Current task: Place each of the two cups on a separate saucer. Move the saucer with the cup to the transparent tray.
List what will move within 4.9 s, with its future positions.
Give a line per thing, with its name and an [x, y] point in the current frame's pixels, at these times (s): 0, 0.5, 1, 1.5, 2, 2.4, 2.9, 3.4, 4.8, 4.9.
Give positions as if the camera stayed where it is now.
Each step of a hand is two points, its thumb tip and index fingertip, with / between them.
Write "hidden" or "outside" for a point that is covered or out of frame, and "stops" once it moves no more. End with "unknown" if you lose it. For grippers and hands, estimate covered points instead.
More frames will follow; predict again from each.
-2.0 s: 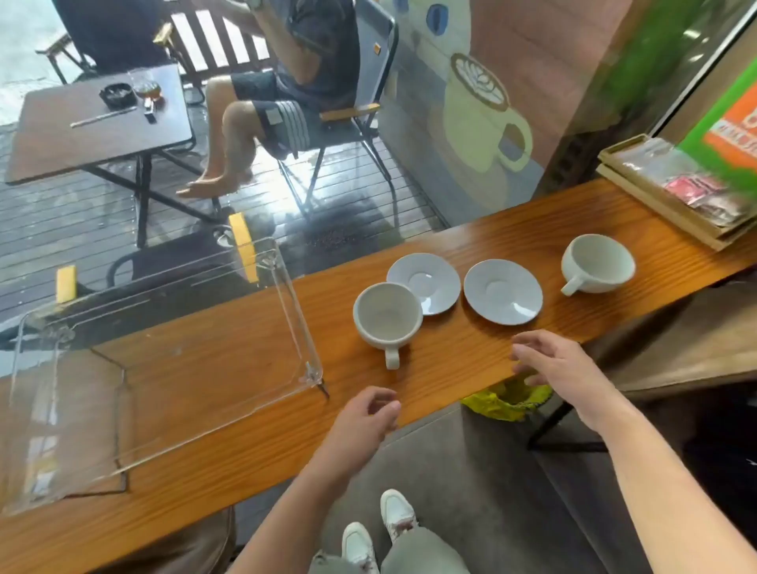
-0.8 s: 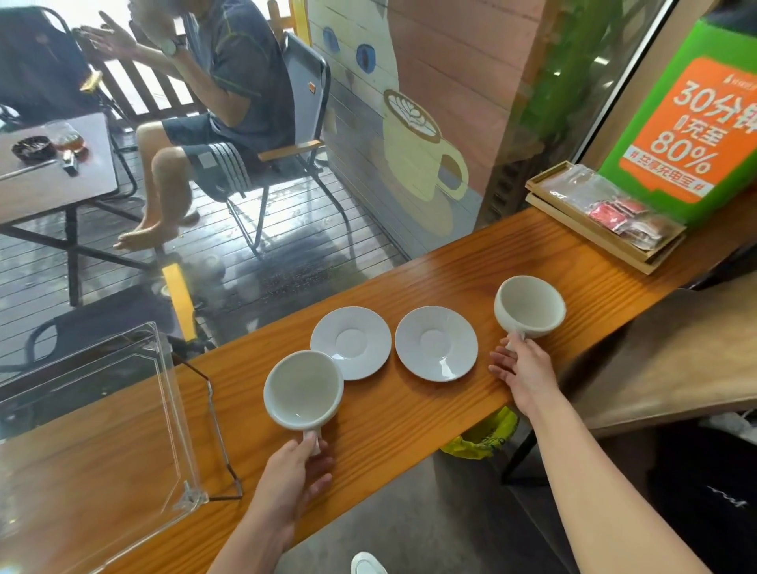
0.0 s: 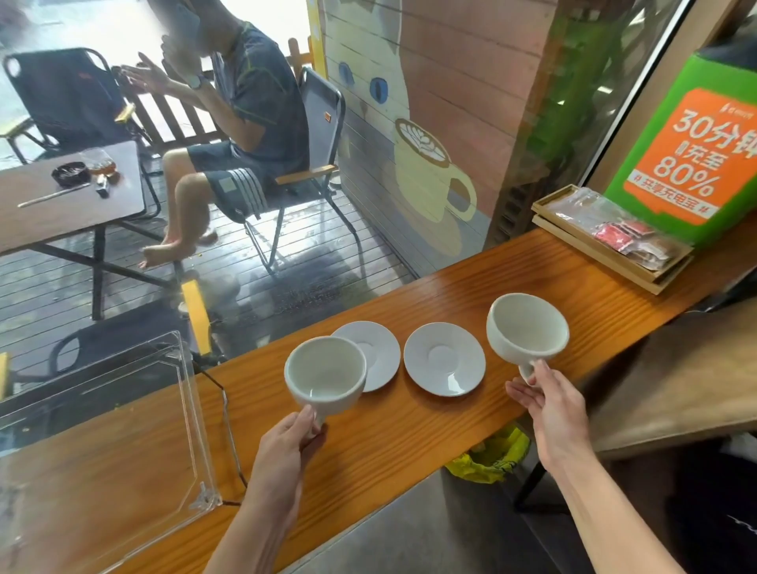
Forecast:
white ceramic cup: [325, 374] [347, 336] [355, 341] [356, 342] [360, 340] [360, 340] [359, 340] [361, 340] [349, 375] [351, 377]
white ceramic cup: [528, 329] [472, 344] [469, 350] [452, 348] [452, 344] stops
white saucer: [364, 356] [364, 356] [364, 356] [364, 356] [364, 356] [364, 356] [364, 356] [363, 360] [351, 395] [354, 397]
left hand: [309, 406]/[320, 433] [333, 363]/[347, 381] [345, 365]/[358, 378] [350, 371]/[349, 377] [356, 371]/[350, 377] [349, 370]/[354, 377] [325, 364]/[334, 369] [333, 331]/[312, 356] [331, 372]/[326, 386] [333, 375]/[326, 391]
right hand: [538, 360]/[527, 378] [489, 373]/[477, 390] [482, 378]/[468, 394] [459, 377]/[447, 391] [446, 374]/[437, 389] [440, 381]/[435, 388] [430, 402]/[422, 405] [386, 352]/[391, 367] [373, 381]/[383, 385] [376, 383]/[387, 383]

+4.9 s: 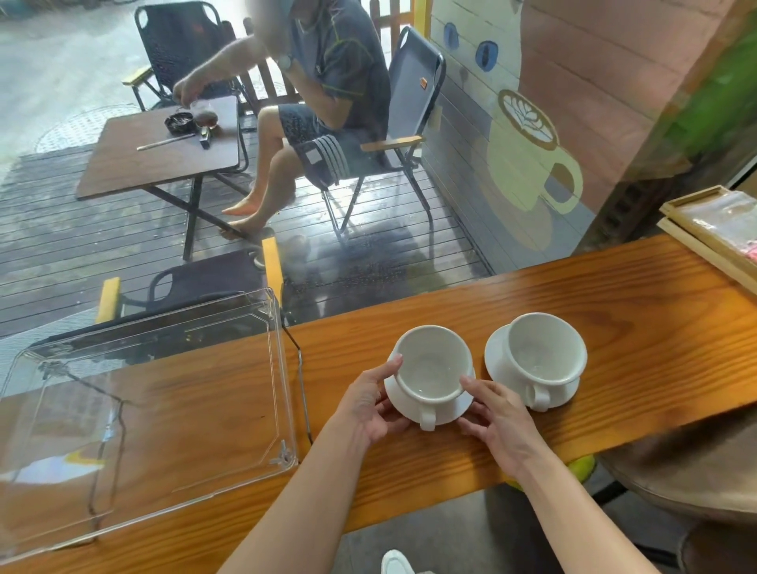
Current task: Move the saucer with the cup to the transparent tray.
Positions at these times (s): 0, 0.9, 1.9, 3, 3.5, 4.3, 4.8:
white ceramic cup: [432, 366] [363, 331] [4, 392] [28, 382] [35, 378] stops
white saucer: [429, 386] [370, 358] [75, 406] [100, 394] [105, 392] [99, 390] [99, 390]
left hand: [413, 360]/[401, 374] [319, 344]/[320, 343] outside outside/[7, 413] outside [445, 312]/[417, 294] [520, 333]/[471, 337]
right hand: [460, 378]/[462, 377] [412, 345]/[408, 332] [30, 394]/[78, 403] [77, 367]/[101, 395] [79, 362]/[137, 367] [522, 319]/[537, 297] [588, 346]/[584, 360]

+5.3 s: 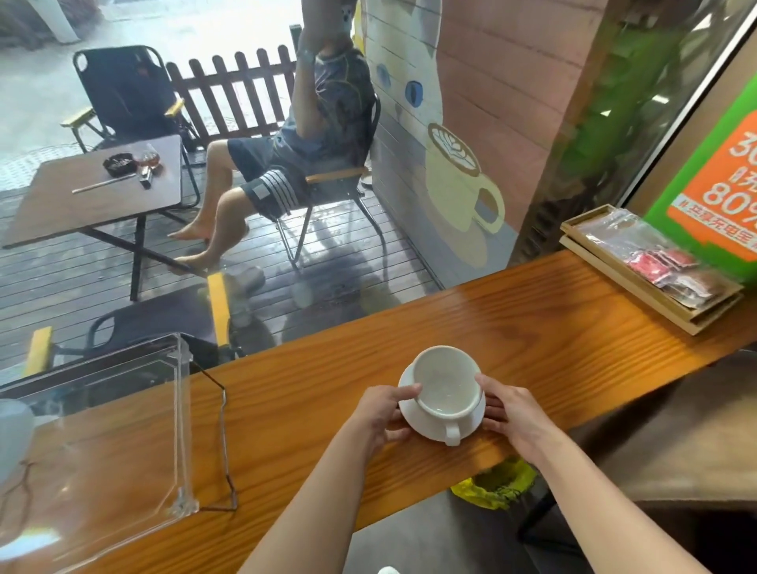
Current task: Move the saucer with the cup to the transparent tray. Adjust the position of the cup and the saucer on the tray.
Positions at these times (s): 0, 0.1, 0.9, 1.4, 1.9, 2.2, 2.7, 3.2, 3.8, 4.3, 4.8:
white ceramic cup: [447, 383] [442, 396] [261, 359] [106, 396] [79, 408] [93, 401] [92, 389] stops
white saucer: [441, 401] [437, 414] [275, 382] [147, 418] [124, 426] [133, 421] [134, 410] [130, 410] stops
left hand: [426, 389]/[411, 394] [421, 409]/[406, 410] [200, 370]/[224, 380] [15, 412]/[38, 393] [1, 425]/outside [17, 415]/[36, 398] [22, 402]/[46, 388] [23, 426]/[40, 392] outside outside outside
right hand: [473, 376]/[465, 385] [467, 388]/[461, 396] [290, 354]/[284, 373] [109, 381]/[155, 380] [107, 386]/[117, 382] [109, 392]/[90, 397] [91, 393]/[77, 386] [92, 390]/[122, 365] outside [8, 497]/[37, 457] outside/[44, 431]

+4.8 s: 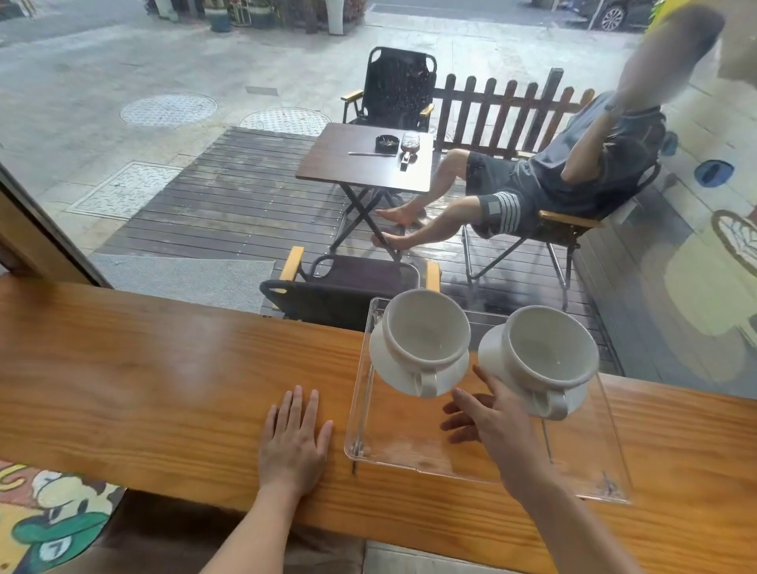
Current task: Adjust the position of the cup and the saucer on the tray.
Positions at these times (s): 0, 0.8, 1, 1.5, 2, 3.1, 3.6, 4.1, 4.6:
white ceramic cup: [426, 330] [425, 338] [423, 343] [421, 343] [413, 341] stops
white ceramic cup: [549, 350] [549, 350] [549, 350] [549, 350] [549, 350] [551, 352] [557, 360] stops
white saucer: [419, 356] [417, 363] [414, 368] [413, 370] [407, 367] stops
white saucer: [532, 369] [532, 369] [532, 369] [532, 369] [532, 369] [530, 374] [537, 382] stops
right hand: [451, 388]/[468, 356] [433, 396]/[462, 356] [433, 397]/[462, 356] [433, 396]/[463, 358] [464, 396]/[476, 369] [551, 417]/[543, 407] [549, 419]/[544, 417] [548, 430]/[539, 416] [548, 426]/[540, 417]

